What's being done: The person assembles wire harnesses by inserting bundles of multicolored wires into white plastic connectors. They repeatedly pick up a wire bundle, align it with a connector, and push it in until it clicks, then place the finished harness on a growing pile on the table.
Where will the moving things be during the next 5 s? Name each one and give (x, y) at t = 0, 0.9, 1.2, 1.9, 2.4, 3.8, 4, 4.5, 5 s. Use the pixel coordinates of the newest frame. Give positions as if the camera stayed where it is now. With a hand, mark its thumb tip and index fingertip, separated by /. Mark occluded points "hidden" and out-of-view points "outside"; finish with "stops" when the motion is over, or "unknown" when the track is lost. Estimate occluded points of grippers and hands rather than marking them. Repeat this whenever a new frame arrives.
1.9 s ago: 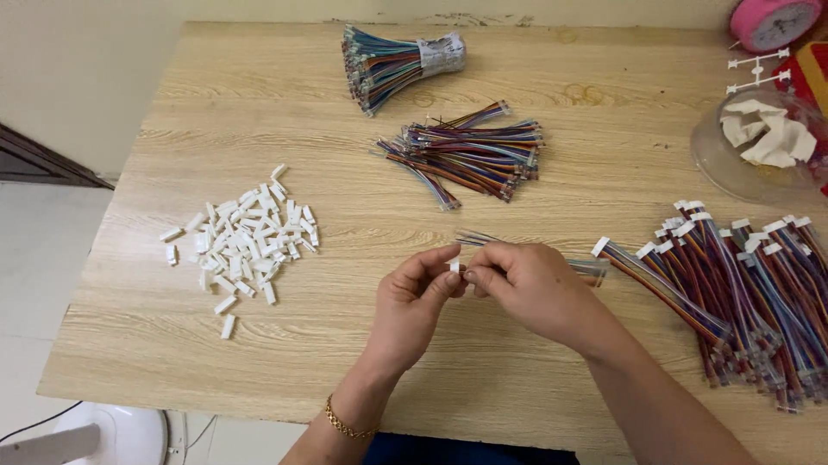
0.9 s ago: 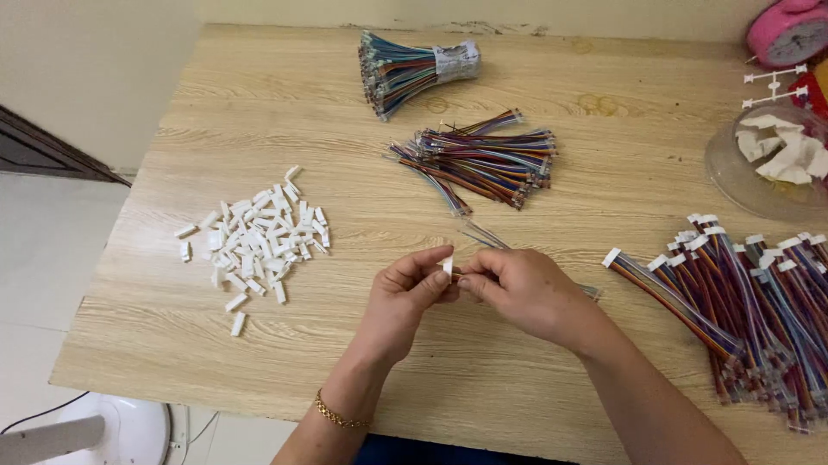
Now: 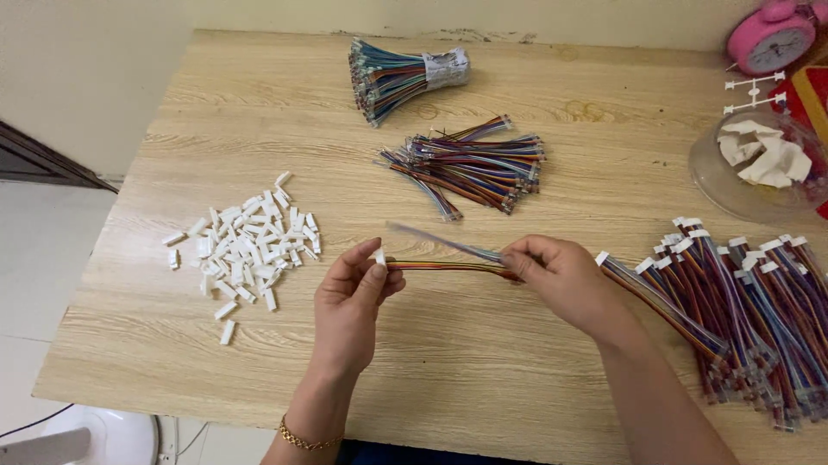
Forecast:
multicolored wire bundle: (459, 260) (455, 259) (456, 263) (470, 268) (471, 269) (485, 289) (480, 271) (488, 286) (489, 287)
left hand: (379, 267)/(381, 243) (487, 276)/(477, 261) (487, 268)/(491, 272) (457, 250)/(461, 248) (418, 238)/(423, 247) (450, 253)/(464, 266) (454, 254)/(465, 268) (443, 249)/(469, 267) (462, 260)/(470, 268)
right hand: (506, 257)/(502, 261) (503, 269)/(503, 273) (504, 275)/(506, 274) (510, 280)/(512, 282) (520, 275)/(521, 287) (481, 278)/(484, 286) (475, 271)/(471, 267) (481, 267)/(481, 281) (482, 272)/(479, 284)

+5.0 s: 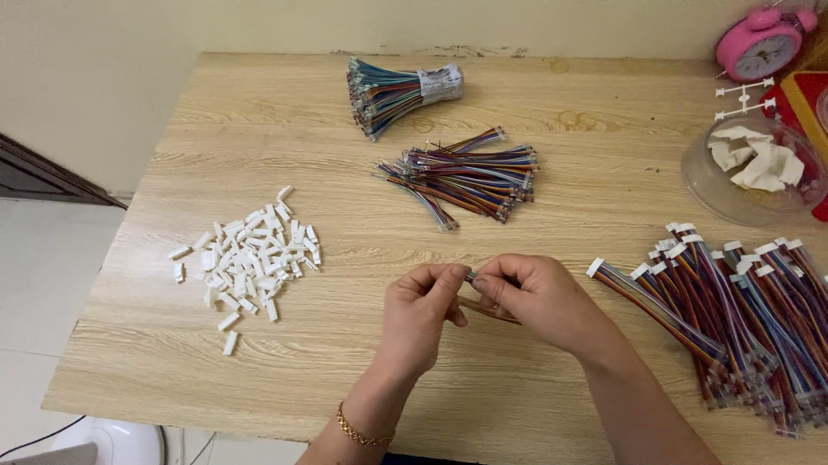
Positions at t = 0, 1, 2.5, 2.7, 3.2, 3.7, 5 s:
multicolored wire bundle: (486, 294) (505, 304) (477, 291) (473, 289) (473, 288) (474, 289) (479, 295)
left hand: (459, 269)/(467, 276) (453, 282)/(457, 275) (445, 276)/(455, 292) (445, 276)/(454, 293) (450, 278)/(463, 284) (456, 281)/(466, 283) (463, 289)/(472, 286)
right hand: (479, 280)/(477, 292) (496, 275)/(492, 284) (476, 292)/(487, 298) (476, 291)/(484, 294) (475, 288)/(486, 294) (476, 291)/(486, 294) (483, 293)/(495, 298)

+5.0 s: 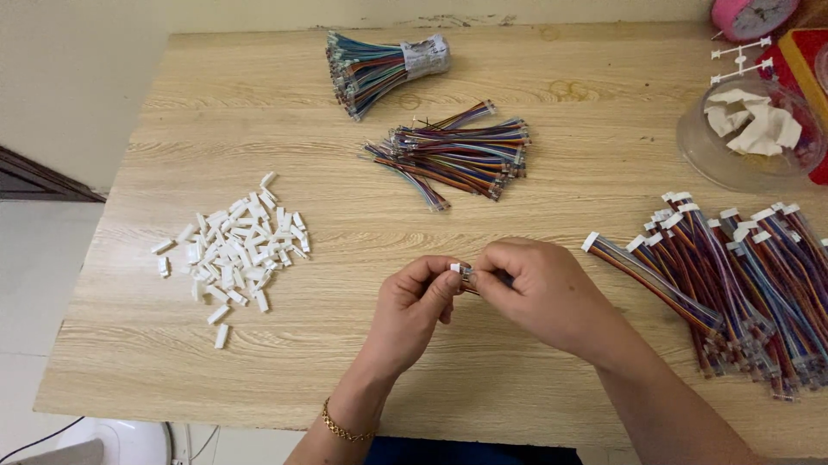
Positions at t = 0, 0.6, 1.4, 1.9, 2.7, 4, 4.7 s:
multicolored wire bundle: (471, 280) (478, 284) (478, 289) (475, 288) (464, 278) (452, 298) (461, 305)
left hand: (455, 275)/(464, 272) (460, 278)/(469, 275) (444, 272)/(455, 271) (445, 270)/(453, 268) (446, 270)/(456, 271) (386, 283)/(384, 279) (395, 288)/(388, 279)
right hand: (474, 279)/(487, 283) (475, 281)/(485, 279) (465, 275)/(469, 281) (464, 275)/(468, 279) (459, 283)/(468, 280) (516, 152)/(521, 147) (473, 121)/(486, 105)

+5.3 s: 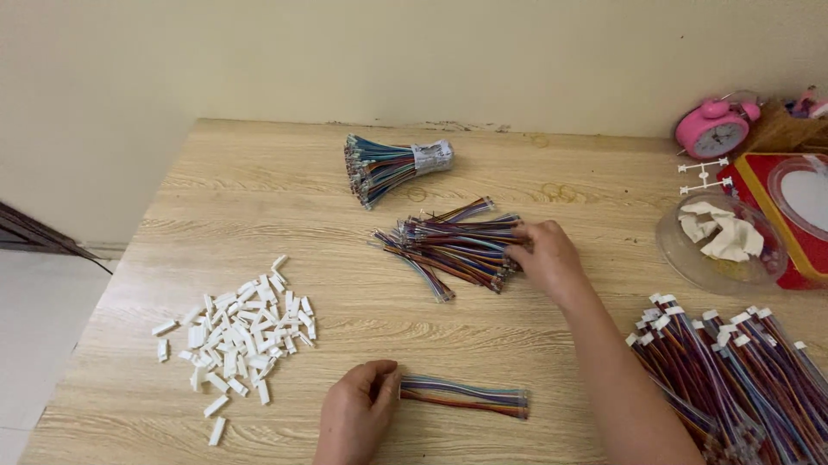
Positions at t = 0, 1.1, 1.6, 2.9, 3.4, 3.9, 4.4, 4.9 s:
multicolored wire bundle: hidden (469, 250) (427, 314) (450, 318) (441, 311) (445, 318) (455, 321) (467, 329)
left hand: (395, 376)/(391, 364) (445, 358)/(445, 337) (463, 323)/(475, 329) (390, 307)/(398, 318) (426, 329)/(433, 329) (429, 333)/(433, 319) (436, 335)/(445, 328) (422, 335)/(439, 339)
right hand: (507, 250)/(516, 233) (551, 251)/(549, 237) (492, 323)/(489, 304) (496, 330)/(500, 308) (443, 335)/(434, 319) (447, 341)/(435, 331) (450, 344)/(445, 343) (453, 348)/(452, 347)

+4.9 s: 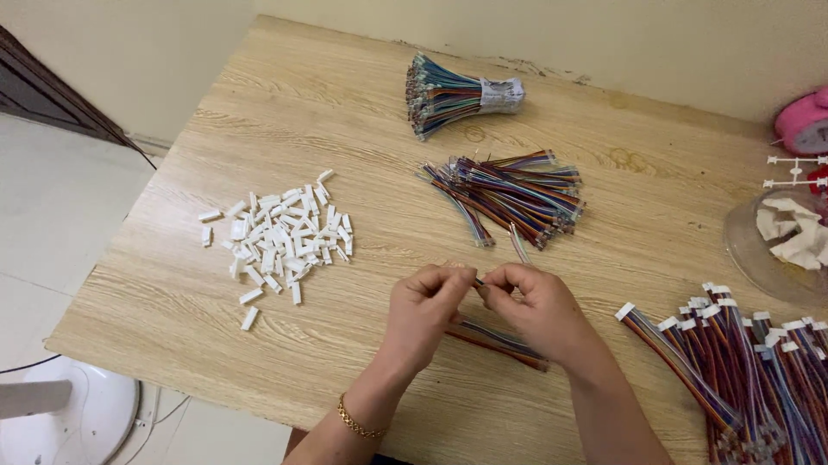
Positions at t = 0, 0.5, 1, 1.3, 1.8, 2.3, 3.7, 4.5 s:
multicolored wire bundle: (505, 274) (495, 267) (501, 273) (506, 275) (527, 280) (534, 281) (568, 277) (583, 282)
left hand: (461, 269)/(475, 278) (454, 273)/(460, 273) (418, 267)/(410, 261) (355, 255)/(340, 252) (429, 263)/(433, 253) (465, 281)/(472, 265) (471, 289)/(481, 272) (476, 295)/(485, 276)
right hand: (486, 289)/(485, 289) (475, 288)/(467, 284) (481, 290)/(477, 292) (486, 292)/(486, 298) (503, 290)/(500, 298) (501, 298)/(505, 311) (507, 307)/(517, 314) (507, 309)/(518, 312)

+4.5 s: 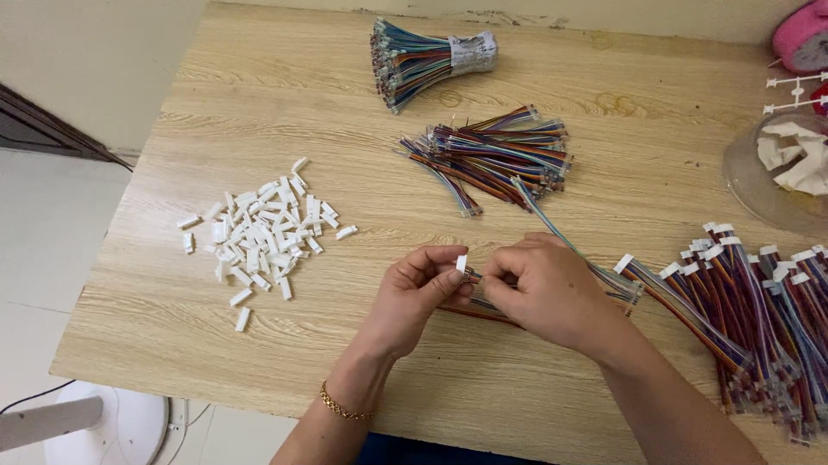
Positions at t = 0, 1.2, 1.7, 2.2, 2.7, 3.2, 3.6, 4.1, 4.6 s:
multicolored wire bundle: (563, 245) (565, 247) (556, 248) (536, 247) (536, 244) (546, 246) (552, 247) (550, 247) (535, 250)
right hand: (488, 283)/(499, 285) (481, 279)/(491, 276) (481, 275)/(485, 277) (482, 272)/(485, 277) (486, 273)/(491, 273) (486, 278)/(491, 274) (484, 277)/(491, 273) (483, 277)/(491, 279) (481, 278)/(485, 284)

